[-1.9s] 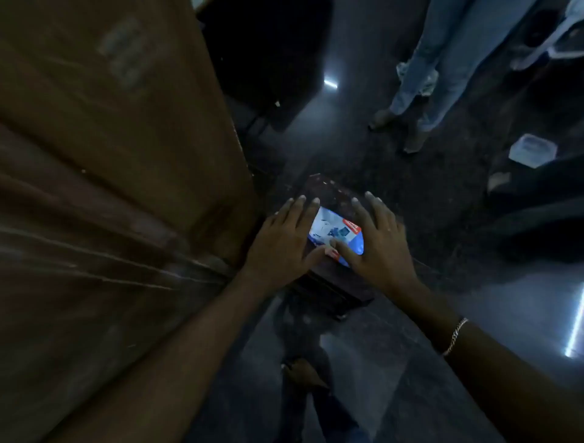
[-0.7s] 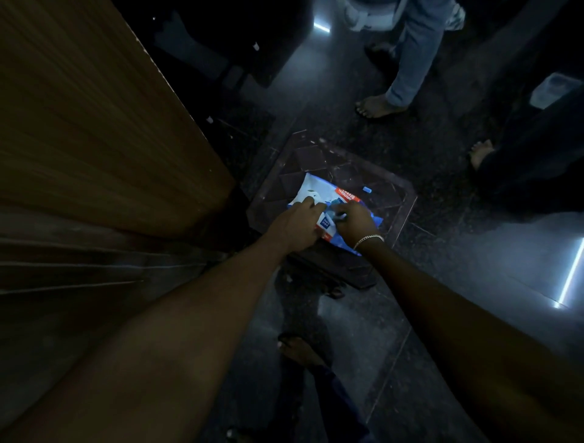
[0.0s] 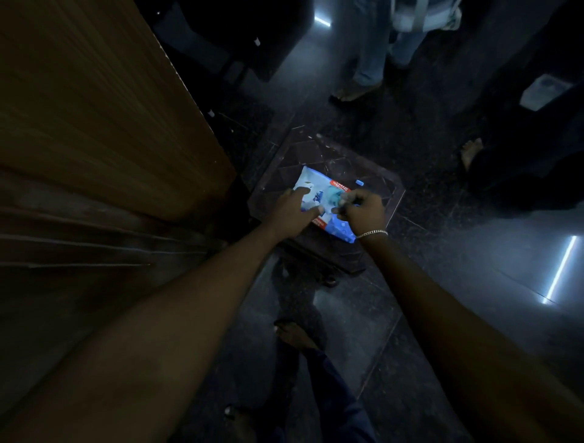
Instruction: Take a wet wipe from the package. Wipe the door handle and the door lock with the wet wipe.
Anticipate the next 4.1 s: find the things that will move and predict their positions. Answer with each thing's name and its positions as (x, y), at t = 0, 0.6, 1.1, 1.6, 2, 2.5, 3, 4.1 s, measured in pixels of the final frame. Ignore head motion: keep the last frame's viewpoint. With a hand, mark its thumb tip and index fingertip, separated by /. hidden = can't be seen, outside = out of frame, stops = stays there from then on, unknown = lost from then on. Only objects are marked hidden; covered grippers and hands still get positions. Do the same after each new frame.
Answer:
light blue wet wipe: (337, 198) (212, 298) outside outside outside outside outside outside
left hand: (320, 209)/(308, 189) (188, 278)/(205, 286) outside outside outside unknown
right hand: (346, 207)/(341, 205) (219, 300)/(217, 289) outside outside unknown

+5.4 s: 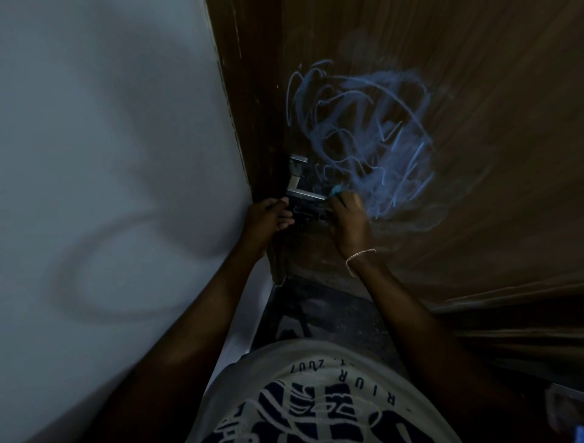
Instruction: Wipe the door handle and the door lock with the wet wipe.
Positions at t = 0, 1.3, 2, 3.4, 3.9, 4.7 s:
light blue wet wipe: (336, 191) (323, 195) (311, 199) (289, 194) (290, 186) (290, 195)
left hand: (285, 200)/(289, 205) (282, 202)/(286, 191) (277, 203)/(286, 193) (279, 213)/(287, 193) stops
right hand: (334, 215)/(328, 202) (327, 207)/(321, 197) (319, 205)/(316, 200) (296, 204)/(294, 186) (295, 205)/(292, 182) (296, 188)/(303, 197)

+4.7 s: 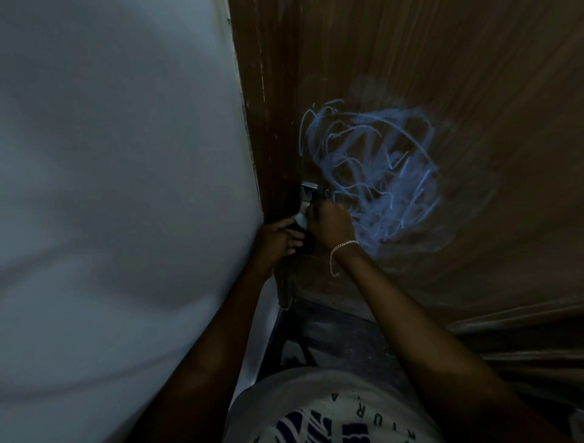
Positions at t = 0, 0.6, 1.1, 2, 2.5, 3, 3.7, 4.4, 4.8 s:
light blue wet wipe: (301, 220) (321, 223) (352, 244) (305, 234) (352, 239) (305, 192) (300, 189) (309, 190) (310, 198)
left hand: (288, 236)/(295, 220) (289, 237)/(295, 221) (288, 240)/(296, 229) (286, 242)/(290, 230) (285, 240)/(291, 229) (289, 235)/(295, 224) stops
right hand: (307, 214)/(313, 221) (323, 214)/(326, 220) (348, 235)/(348, 232) (304, 231)/(302, 224) (348, 239)/(345, 231) (311, 200)/(311, 195) (306, 193)/(307, 192) (322, 198)/(319, 191) (325, 200)/(320, 203)

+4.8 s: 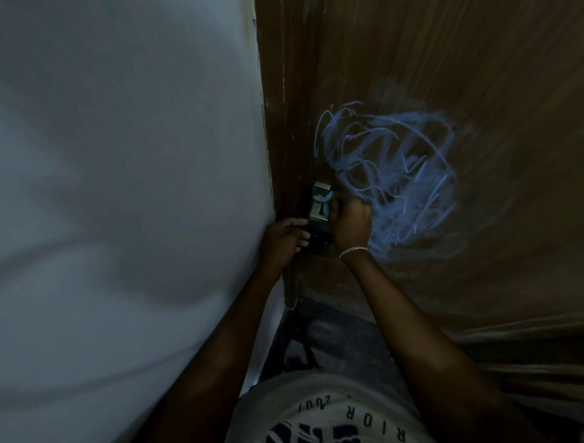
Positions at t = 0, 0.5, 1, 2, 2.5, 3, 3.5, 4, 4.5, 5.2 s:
light blue wet wipe: (322, 199) (322, 203) (321, 192) (347, 242) (313, 230) (317, 228) (328, 226) (325, 224) (342, 249) (340, 263)
left hand: (297, 231)/(305, 223) (299, 232)/(307, 225) (299, 232)/(308, 227) (298, 233)/(306, 229) (299, 236)/(307, 231) (302, 234)/(311, 228) (302, 233)/(309, 227) (302, 234)/(310, 228) (303, 255)/(306, 253) (314, 256)/(313, 260)
right hand: (338, 202)/(332, 205) (336, 203)/(333, 206) (332, 202)/(330, 189) (347, 248)/(348, 236) (318, 230)/(318, 224) (322, 236)/(324, 230) (335, 224)/(334, 221) (326, 234)/(322, 233) (345, 251)/(342, 242) (342, 264)/(344, 258)

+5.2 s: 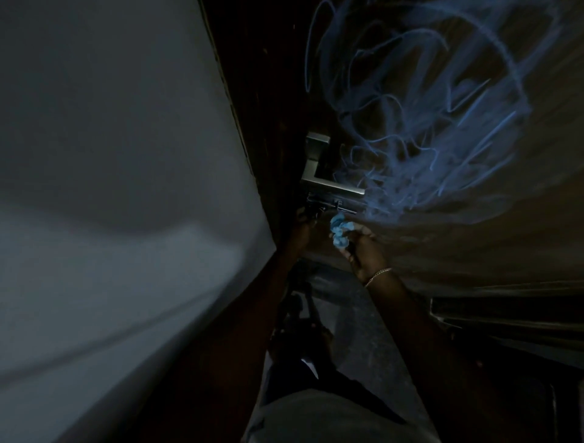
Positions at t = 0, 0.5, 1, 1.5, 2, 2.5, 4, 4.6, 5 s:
light blue wet wipe: (340, 231) (337, 237) (316, 232) (318, 223) (306, 229) (320, 221) (310, 198) (307, 195) (310, 198)
metal door lock hasp: (322, 212) (320, 216) (317, 222) (315, 227) (319, 219) (316, 227) hidden hidden hidden
left hand: (309, 224)/(307, 226) (313, 229)/(305, 213) (307, 237)/(310, 232) (307, 237)/(306, 233) (299, 239)/(301, 235) (307, 238)/(306, 232) (297, 242)/(305, 238) (299, 234)/(298, 230) unknown
right hand: (343, 232)/(344, 225) (340, 232)/(340, 235) (322, 242)/(316, 230) (326, 231)/(322, 226) (308, 240)/(306, 229) (324, 238)/(323, 225) (315, 214)/(314, 204) (309, 216)/(309, 204) unknown

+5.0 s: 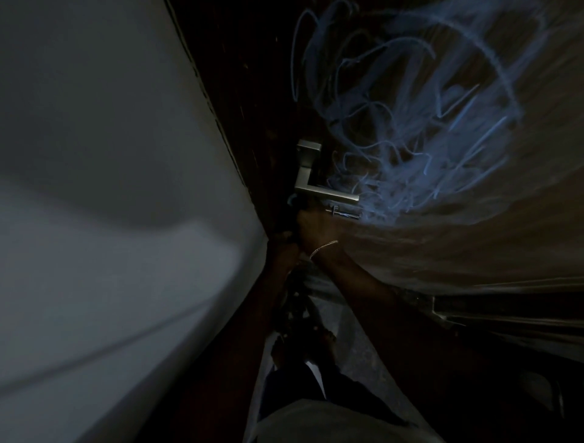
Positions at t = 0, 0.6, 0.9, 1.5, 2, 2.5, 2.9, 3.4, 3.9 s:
light blue wet wipe: (307, 205) (312, 210) (335, 213) (347, 216) (335, 219) (313, 221) (314, 239) (339, 242) (367, 187)

